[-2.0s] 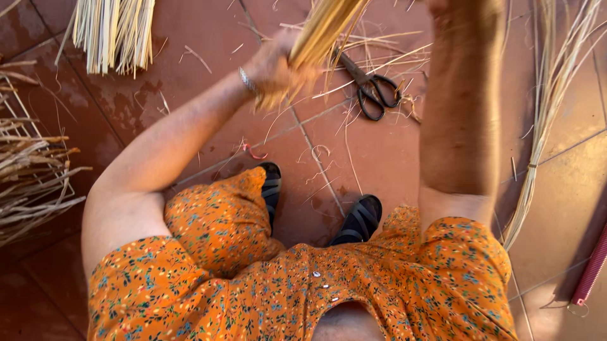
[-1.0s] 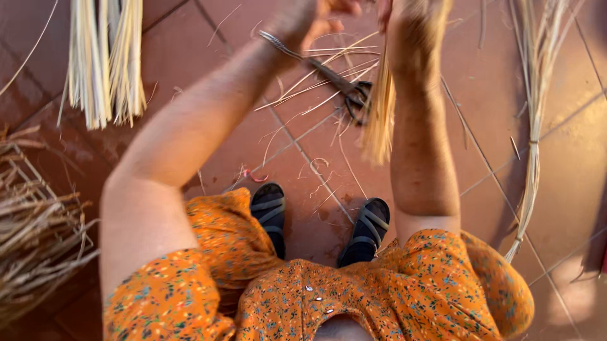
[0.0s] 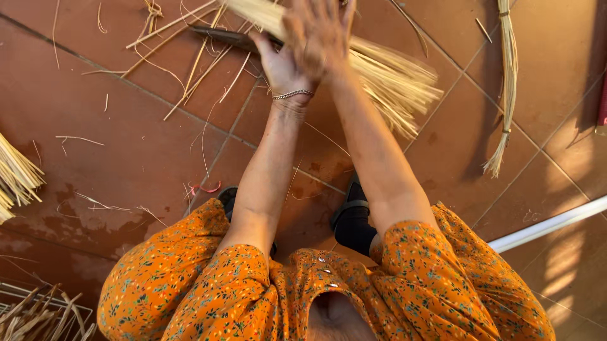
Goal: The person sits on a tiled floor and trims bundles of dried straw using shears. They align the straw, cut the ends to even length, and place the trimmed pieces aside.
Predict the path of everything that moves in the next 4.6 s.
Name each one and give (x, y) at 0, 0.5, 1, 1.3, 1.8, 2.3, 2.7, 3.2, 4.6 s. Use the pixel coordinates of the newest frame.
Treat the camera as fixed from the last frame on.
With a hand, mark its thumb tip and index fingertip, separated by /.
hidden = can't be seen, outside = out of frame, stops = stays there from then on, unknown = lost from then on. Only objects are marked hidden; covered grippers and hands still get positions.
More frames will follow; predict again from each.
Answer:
thick bundle of pale straw: (327, 45) (326, 55) (306, 49) (334, 33) (288, 57) (272, 43) (297, 42) (268, 15) (298, 36)
left hand: (249, 35)/(301, 4) (263, 20)/(294, 1) (283, 53)/(334, 24) (301, 43)/(343, 19) (255, 45)/(309, 15) (268, 37)/(306, 11) (275, 36)/(307, 10) (304, 38)/(345, 25) (317, 43)/(312, 35)
right hand: (278, 29)/outside (282, 26)/outside (325, 68)/(337, 47) (333, 33)/(347, 5) (287, 58)/(309, 15) (282, 70)/(296, 26) (345, 66)/(352, 57) (324, 64)/(341, 31) (379, 33)/(380, 37)

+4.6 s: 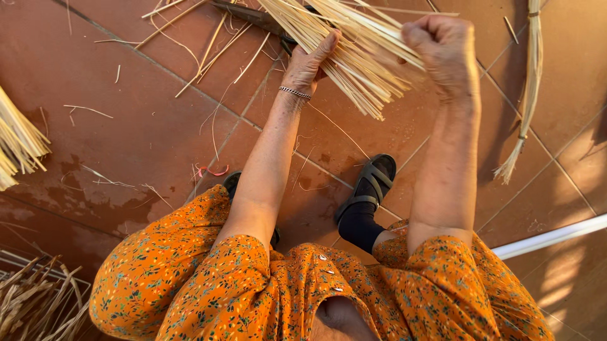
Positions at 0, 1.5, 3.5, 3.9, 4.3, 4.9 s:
thick bundle of pale straw: (318, 28) (335, 35) hidden outside (136, 125) (23, 37)
left hand: (338, 37)/(332, 29) (339, 25)/(298, 22) unknown
right hand: (403, 32)/(403, 37) (397, 70)/(397, 79) (210, 62)/(202, 43) outside outside unknown

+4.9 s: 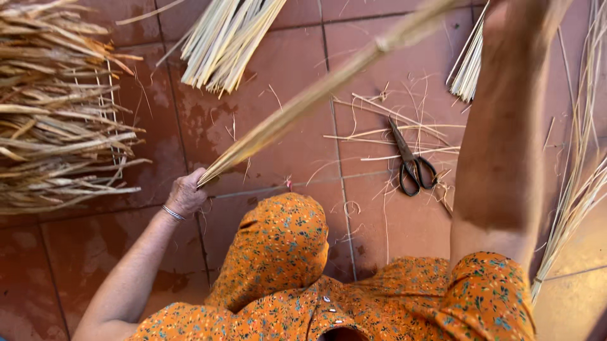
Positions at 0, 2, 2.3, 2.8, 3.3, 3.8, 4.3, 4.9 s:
thick bundle of pale straw: (327, 83) hidden (379, 196) stops
slim tied bundle of long straw: (572, 208) (572, 208) outside outside (494, 218) (434, 180) (426, 180) (410, 178)
right hand: outside (480, 279)/(481, 278) (483, 338)/outside (535, 310)/(534, 306) (488, 218)/(493, 206) (451, 175)/(454, 171) (443, 168)/(439, 169) (412, 171)/(409, 163)

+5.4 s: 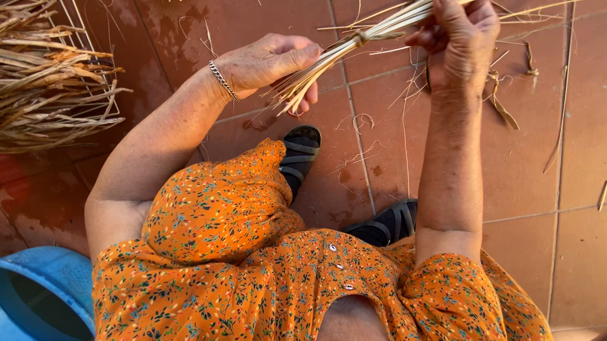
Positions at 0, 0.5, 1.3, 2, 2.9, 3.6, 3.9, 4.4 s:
slim tied bundle of long straw: (408, 17) outside (394, 23) (330, 25) (312, 6) outside outside outside
large black metal shears: (428, 66) (428, 66) (428, 66) (428, 66) (439, 43) (417, 39) (417, 46) (337, 75)
left hand: (313, 58)/(316, 73) (295, 66)/(297, 56) (262, 10)/outside (305, 30)/(307, 52) (313, 21)/(307, 24) outside outside outside
right hand: outside/(445, 3) outside (367, 29)/(373, 29) (400, 29)/(402, 26) (431, 39)/(439, 27) (408, 69)/(437, 42) (404, 65)/(429, 49) (355, 106)/(327, 73)

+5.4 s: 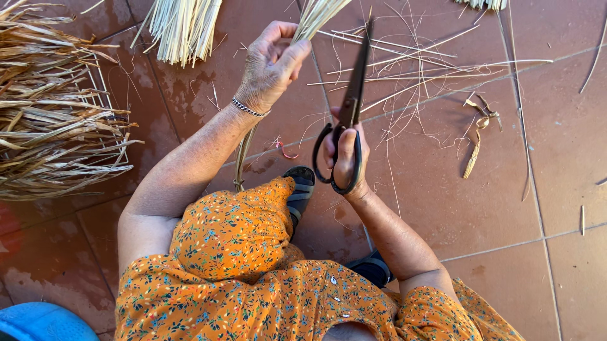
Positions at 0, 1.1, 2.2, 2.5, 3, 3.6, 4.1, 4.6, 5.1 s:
slim tied bundle of long straw: (303, 33) (312, 45) (309, 50) (305, 44) (314, 58) (318, 61) (328, 81) (323, 70) (327, 82)
large black metal shears: (349, 114) (339, 114) (449, 108) (385, 112) (362, 104) (353, 107) (397, 83) (384, 92) (413, 71)
left hand: (307, 43)/(305, 36) (307, 51)/(308, 49) (305, 52)/(304, 53) (303, 52)/(297, 49) (310, 68)/(306, 61) (309, 67)/(306, 68) (317, 91)/(312, 88) (314, 83)/(309, 80) (315, 94)/(310, 90)
right hand: (349, 133)/(332, 108) (360, 132)/(322, 114) (446, 141)/(415, 93) (403, 153)/(371, 97) (388, 131)/(342, 101) (392, 139)/(330, 101) (432, 110)/(368, 77) (412, 128)/(363, 82) (434, 99)/(389, 65)

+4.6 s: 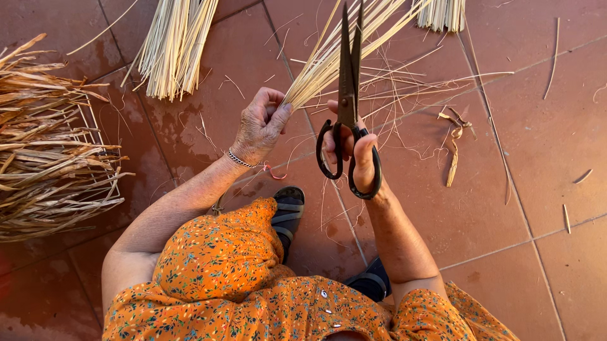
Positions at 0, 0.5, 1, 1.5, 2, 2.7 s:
slim tied bundle of long straw: (297, 95) (302, 105) (290, 89) (282, 82) stops
large black metal shears: (348, 111) (372, 91) (375, 114) (311, 145) (323, 137) (397, 110)
left hand: (289, 107)/(285, 104) (291, 117)/(287, 114) (280, 93)/(282, 95) (278, 88)/(274, 86) (273, 85)/(275, 89) (278, 95)/(274, 94)
right hand: (377, 143)/(333, 103) (393, 115)/(354, 86) (394, 145)/(357, 103) (336, 167)/(296, 145) (339, 156)/(310, 133) (428, 140)/(378, 97)

